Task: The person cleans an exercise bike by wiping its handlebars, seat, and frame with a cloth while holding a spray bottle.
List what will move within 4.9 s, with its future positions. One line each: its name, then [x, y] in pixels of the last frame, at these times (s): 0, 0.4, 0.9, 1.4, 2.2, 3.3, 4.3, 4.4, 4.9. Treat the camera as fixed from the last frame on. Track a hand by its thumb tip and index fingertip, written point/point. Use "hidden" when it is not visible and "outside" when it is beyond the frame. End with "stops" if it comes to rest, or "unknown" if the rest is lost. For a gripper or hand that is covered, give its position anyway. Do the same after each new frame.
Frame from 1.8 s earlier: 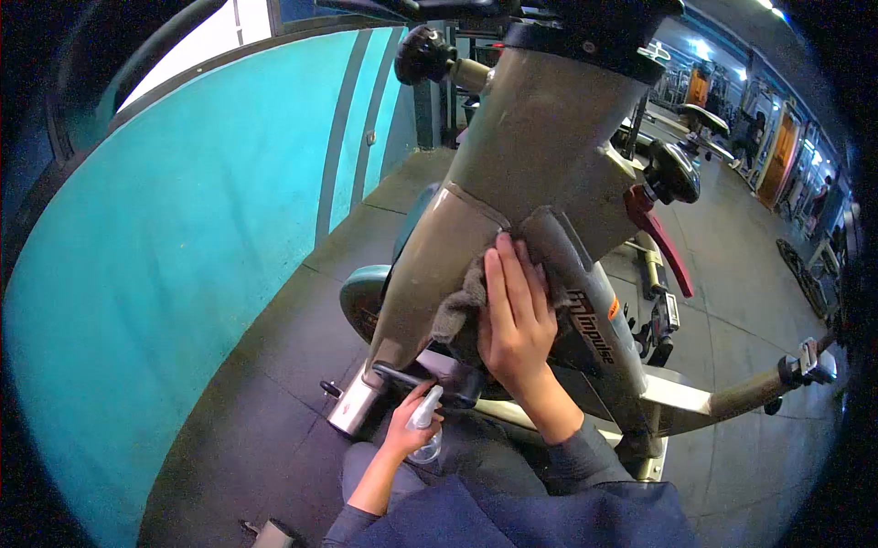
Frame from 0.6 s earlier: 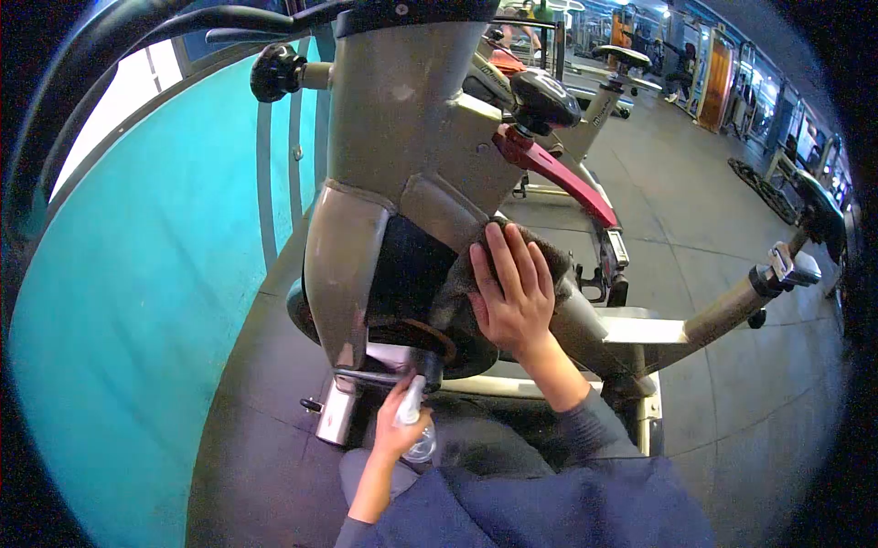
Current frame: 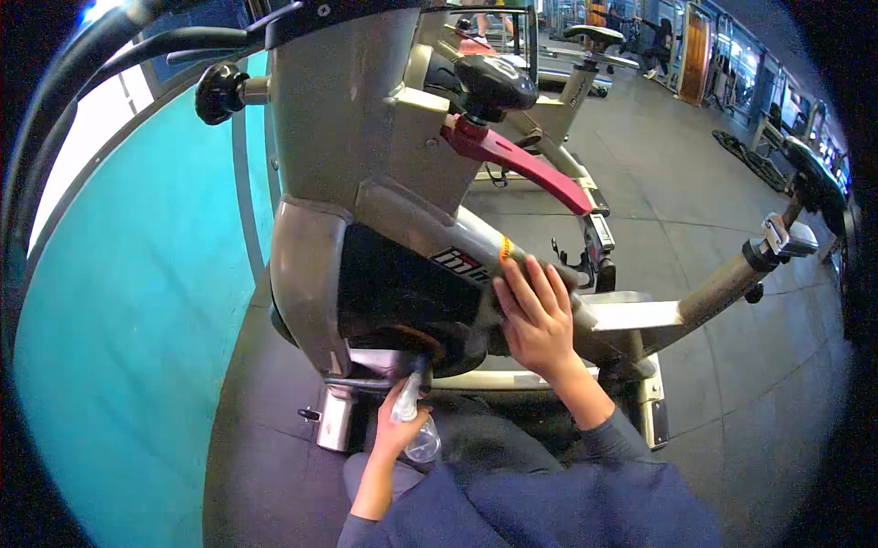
gray cleaning cloth: [508, 304] [507, 300] [469, 268] [550, 325] [557, 330] [552, 316] [547, 314] [554, 321] [521, 302]
left hand: [424, 409]/[409, 374] [426, 412]/[415, 376] [427, 413]/[419, 383] [424, 413]/[419, 386] [423, 411]/[413, 378] [425, 411]/[418, 383] [425, 412]/[418, 384] [426, 412]/[420, 386] [414, 436]/[417, 406]
right hand: [507, 315]/[494, 280] [506, 308]/[497, 273] [466, 291]/[460, 247] [534, 340]/[542, 306] [551, 337]/[542, 322] [542, 340]/[536, 307] [533, 333]/[532, 302] [543, 339]/[543, 310] [511, 325]/[509, 292]

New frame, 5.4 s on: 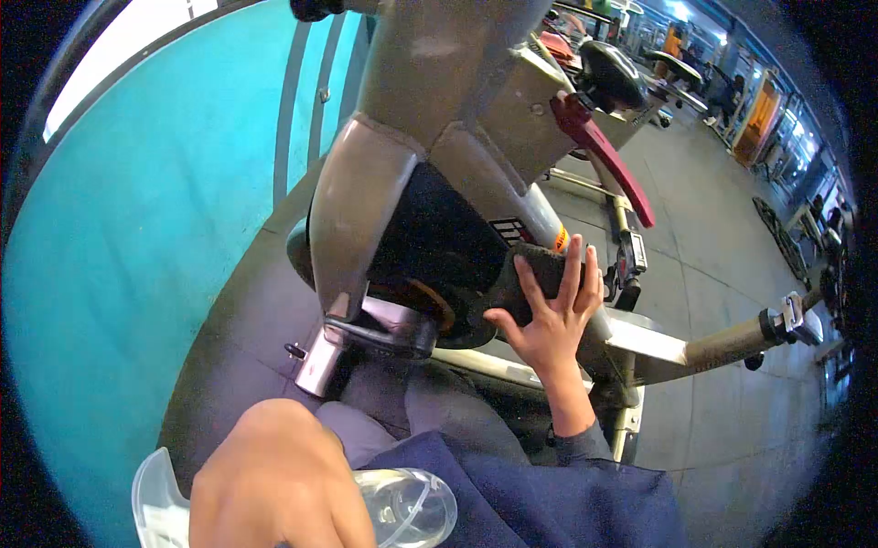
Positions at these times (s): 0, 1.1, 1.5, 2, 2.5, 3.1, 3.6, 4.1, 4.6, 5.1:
gray cleaning cloth: [531, 278] [481, 290] [492, 316] [441, 272] [445, 271] [456, 292] [485, 304] [453, 280] [490, 335] [421, 279]
clear spray bottle with white nozzle: [329, 510] [310, 539] [277, 508] [392, 379] stops
right hand: [496, 305]/[514, 262] [487, 309]/[469, 272] [501, 344]/[488, 298] [454, 294]/[443, 246] [462, 294]/[446, 254] [478, 323]/[461, 274] [502, 331]/[492, 287] [473, 309]/[457, 259] [502, 359]/[490, 309] [437, 308]/[428, 254]

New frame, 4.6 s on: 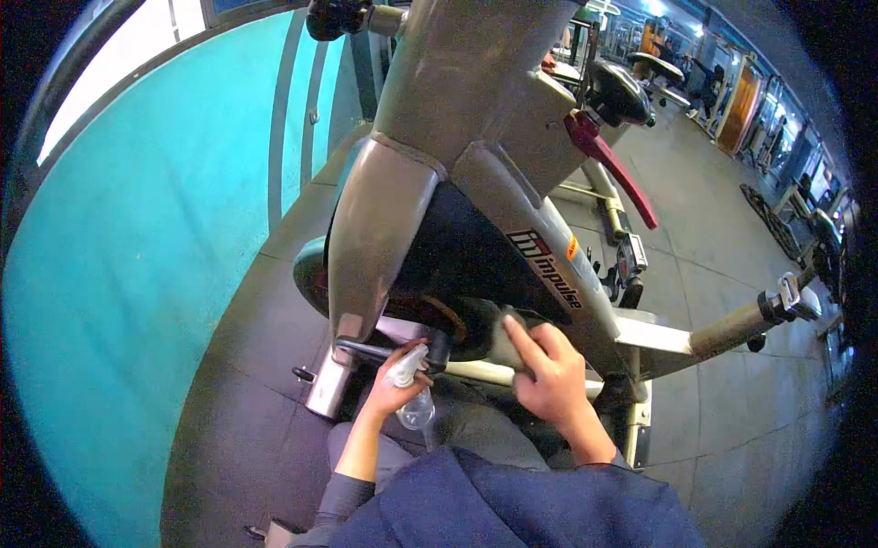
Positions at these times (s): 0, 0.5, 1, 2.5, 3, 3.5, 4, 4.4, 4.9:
gray cleaning cloth: [510, 342] [441, 293] [447, 281] [459, 245] [576, 338] [492, 271] [602, 338] [568, 256] [621, 335]
clear spray bottle with white nozzle: [413, 393] [413, 392] [414, 392] [411, 394] [413, 394] [414, 394] [412, 394] [415, 392] [432, 394]
left hand: [424, 385]/[423, 343] [423, 386]/[421, 344] [423, 386]/[420, 343] [423, 388]/[422, 343] [422, 386]/[424, 346] [423, 387]/[422, 343] [418, 388]/[422, 344] [422, 386]/[422, 342] [439, 388]/[442, 355]
right hand: [523, 364]/[509, 318] [457, 321]/[447, 269] [458, 312]/[456, 257] [482, 283]/[464, 222] [574, 354]/[576, 313] [505, 299]/[491, 246] [600, 344]/[606, 302] [537, 280]/[578, 222] [600, 337]/[626, 313]

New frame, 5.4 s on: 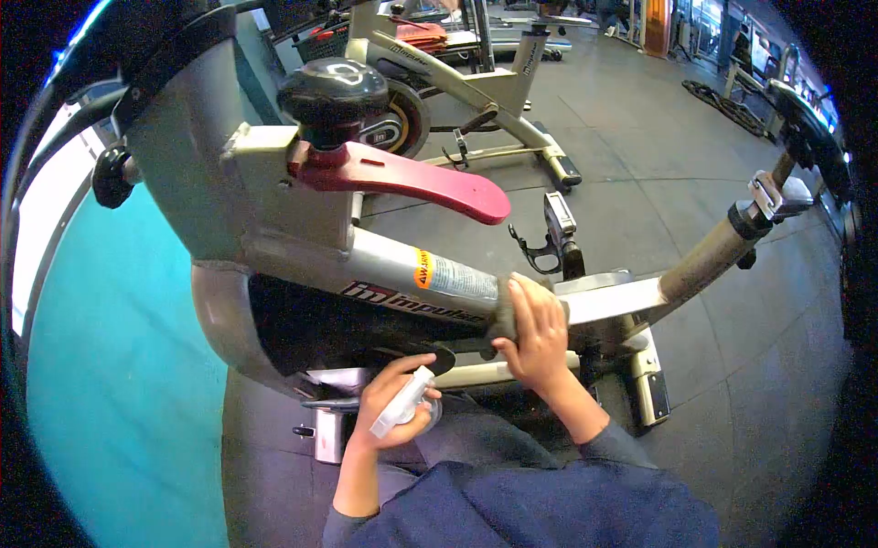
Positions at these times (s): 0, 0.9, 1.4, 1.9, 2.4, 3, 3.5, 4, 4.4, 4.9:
gray cleaning cloth: [513, 312] [568, 324] [483, 296] [549, 316] [556, 319] [575, 327] [563, 338] [544, 344] [528, 343] [539, 344]
clear spray bottle with white nozzle: [414, 407] [430, 392] [429, 393] [431, 392] [429, 391] [422, 404] [426, 418] [416, 428] [421, 431] [423, 431]
left hand: [426, 407]/[431, 381] [442, 387]/[444, 361] [437, 384]/[442, 353] [442, 387]/[444, 353] [440, 385]/[441, 351] [430, 398]/[433, 364] [434, 409]/[439, 377] [422, 421]/[425, 389] [428, 424]/[430, 391] [430, 423]/[430, 389]
right hand: [492, 341]/[513, 281] [564, 335]/[559, 301] [480, 324]/[485, 278] [541, 329]/[548, 289] [557, 337]/[551, 299] [573, 345]/[573, 310] [542, 353]/[561, 317] [534, 359]/[544, 326] [524, 358]/[538, 321] [534, 356]/[552, 322]

